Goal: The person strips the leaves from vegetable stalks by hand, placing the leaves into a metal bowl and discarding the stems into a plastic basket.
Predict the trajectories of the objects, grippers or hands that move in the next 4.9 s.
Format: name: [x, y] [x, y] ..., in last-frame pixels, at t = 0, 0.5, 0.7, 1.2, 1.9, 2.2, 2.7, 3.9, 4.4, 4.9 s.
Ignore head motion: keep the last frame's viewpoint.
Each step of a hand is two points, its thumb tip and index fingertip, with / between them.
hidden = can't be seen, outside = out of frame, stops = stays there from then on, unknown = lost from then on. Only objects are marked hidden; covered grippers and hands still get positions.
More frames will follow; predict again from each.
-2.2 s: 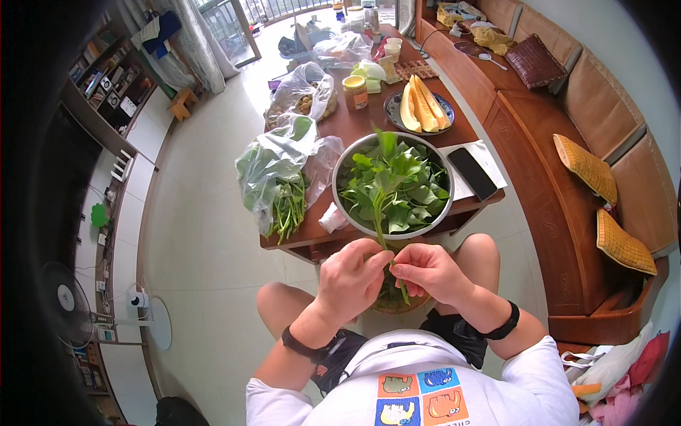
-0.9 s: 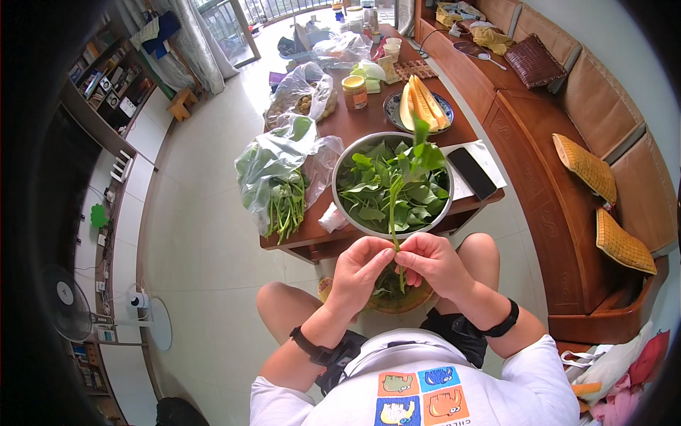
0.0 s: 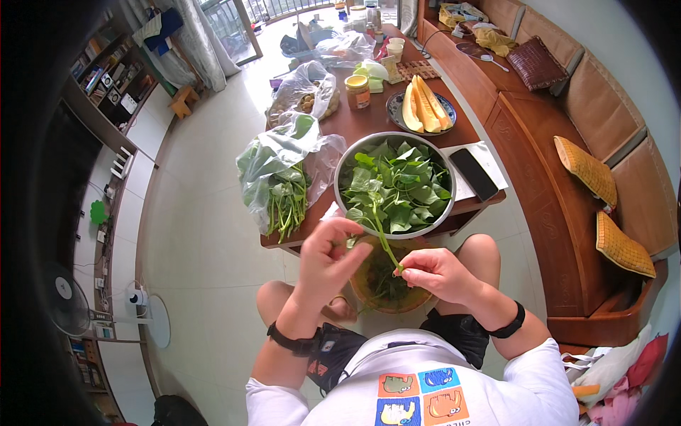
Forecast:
leafy green vegetable stalk: [381, 234] [373, 240] [371, 237] [378, 229] [378, 226] [372, 231] [378, 251] [436, 230] [445, 221] [420, 247]
left hand: [357, 240]/[350, 226] [379, 259]/[378, 254] [378, 262]/[380, 254] [381, 255]/[378, 252] [371, 237]/[374, 238] [314, 218]/[319, 219] [361, 246]/[368, 232] [316, 194]/[324, 196] [401, 195]/[403, 186] [389, 237]/[390, 230]
right hand: [403, 272]/[399, 273] [406, 279]/[400, 273] [409, 276]/[404, 268] [407, 270]/[404, 263] [405, 267]/[403, 261] [409, 272]/[408, 266] [420, 279]/[412, 274] [439, 237]/[432, 239] [456, 234]/[449, 235] [431, 255]/[423, 258]

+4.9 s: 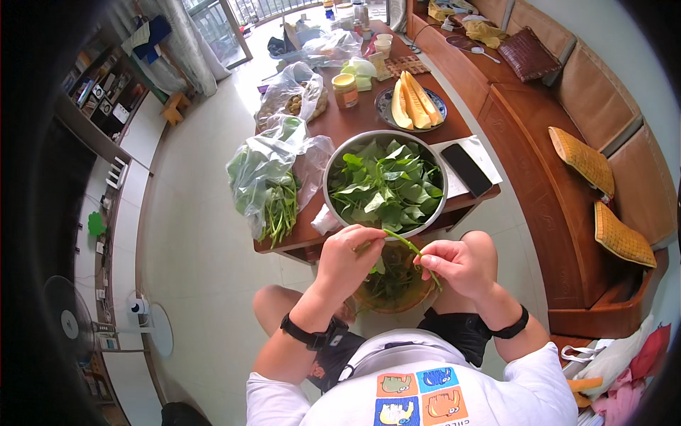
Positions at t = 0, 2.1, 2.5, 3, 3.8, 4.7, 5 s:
green leaf with thin stem: hidden [384, 278] [403, 256] [389, 251] [385, 256] [401, 175] [381, 198]
left hand: [380, 239]/[381, 231] [361, 220]/[383, 209] [338, 219]/[359, 223] [371, 244]/[373, 244] [367, 234]/[367, 235] [364, 265]/[363, 262] [374, 262]/[373, 262]
right hand: [424, 256]/[416, 259] [371, 242]/[373, 232] [391, 236]/[388, 236] [387, 250]/[390, 246] [378, 241]/[375, 238] [413, 160]/[411, 161] [388, 205]/[386, 198]

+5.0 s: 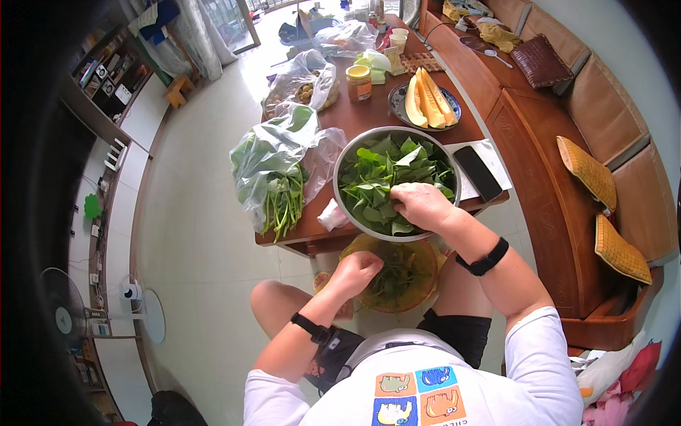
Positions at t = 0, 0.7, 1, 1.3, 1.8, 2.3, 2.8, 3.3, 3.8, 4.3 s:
green leaf with thin stem: hidden [383, 282] [407, 261] [391, 246] [395, 252] [409, 261] [396, 251] [424, 209] [399, 199] hidden
left hand: [379, 260]/[378, 260] [363, 220]/[375, 202] [346, 222]/[357, 208] [379, 242]/[381, 239] [389, 248]/[389, 248] [389, 242]/[385, 243] [393, 240]/[390, 241] [371, 250]/[369, 249] [376, 271]/[373, 269] [359, 219]/[369, 193]
right hand: [398, 203]/[397, 196] [370, 251]/[371, 239] [395, 235]/[391, 238] [396, 248]/[397, 243] [401, 252]/[405, 250] [399, 251]/[400, 247] [405, 229]/[399, 232] [442, 184]/[437, 186] [403, 202]/[403, 195] [385, 251]/[386, 238]

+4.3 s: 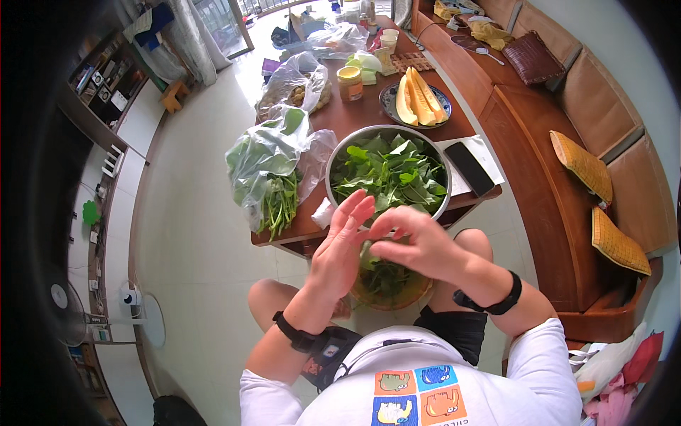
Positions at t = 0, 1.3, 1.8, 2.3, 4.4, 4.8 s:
green leaf with thin stem: [368, 256] [384, 243] [385, 268] [381, 243] hidden hidden
left hand: [350, 215]/[359, 190] [364, 239]/[365, 238] [371, 240]/[372, 240] [379, 242]/[378, 241] [373, 278]/[374, 266] [292, 232]/[291, 233]
right hand: [376, 246]/[377, 234] [390, 248]/[391, 240] [386, 247]/[381, 245] [390, 228]/[381, 230] [385, 205]/[386, 171] [396, 178]/[395, 143]

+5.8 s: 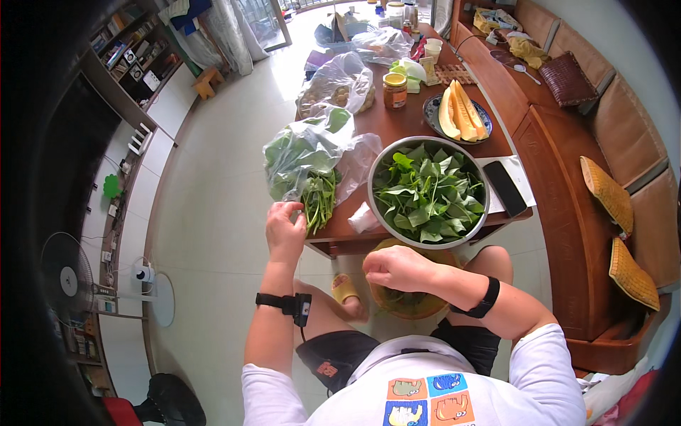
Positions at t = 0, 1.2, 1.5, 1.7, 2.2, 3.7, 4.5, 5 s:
long branching leafy stalk: hidden hidden [326, 210] [323, 205] [345, 213] [404, 179] [423, 187] [422, 187]
left hand: [301, 212]/[300, 205] [313, 222]/[299, 195] [322, 228]/[304, 195] [320, 225]/[299, 193] [322, 211]/[301, 193] [389, 283]/[406, 275] [422, 280]/[430, 270] [426, 269]/[433, 262]
right hand: [370, 277]/[370, 268] [327, 214]/[332, 211] [328, 207]/[333, 202] [327, 205]/[331, 199] [354, 252]/[357, 235] [441, 258]/[436, 229] [441, 245]/[444, 217] [442, 243]/[444, 218]

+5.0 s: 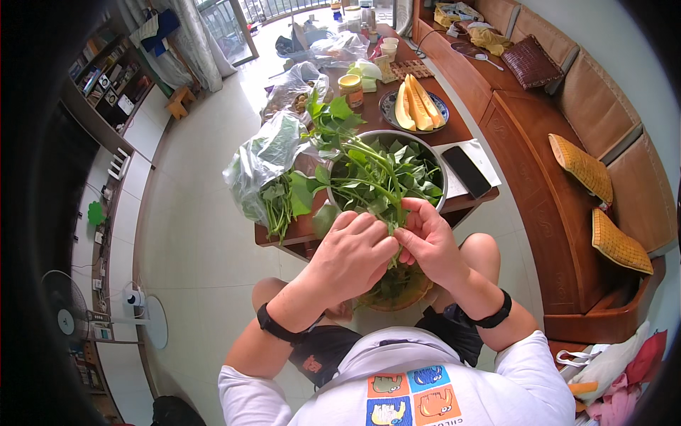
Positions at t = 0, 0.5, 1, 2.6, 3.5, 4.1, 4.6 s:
long branching leafy stalk: [370, 176] [365, 176] [371, 161] [356, 178] [357, 163] [359, 168] [340, 190]
left hand: [384, 254]/[389, 246] [384, 263]/[382, 260] [383, 253]/[385, 250] [390, 249]/[395, 241] [386, 239]/[390, 237] [229, 213]/[239, 201] [347, 219]/[344, 211]
right hand: [397, 227]/[398, 203] [392, 231]/[393, 205] [394, 225]/[397, 198] [403, 235]/[398, 209] [399, 232]/[396, 204] [402, 239]/[401, 211] [396, 252]/[391, 224]

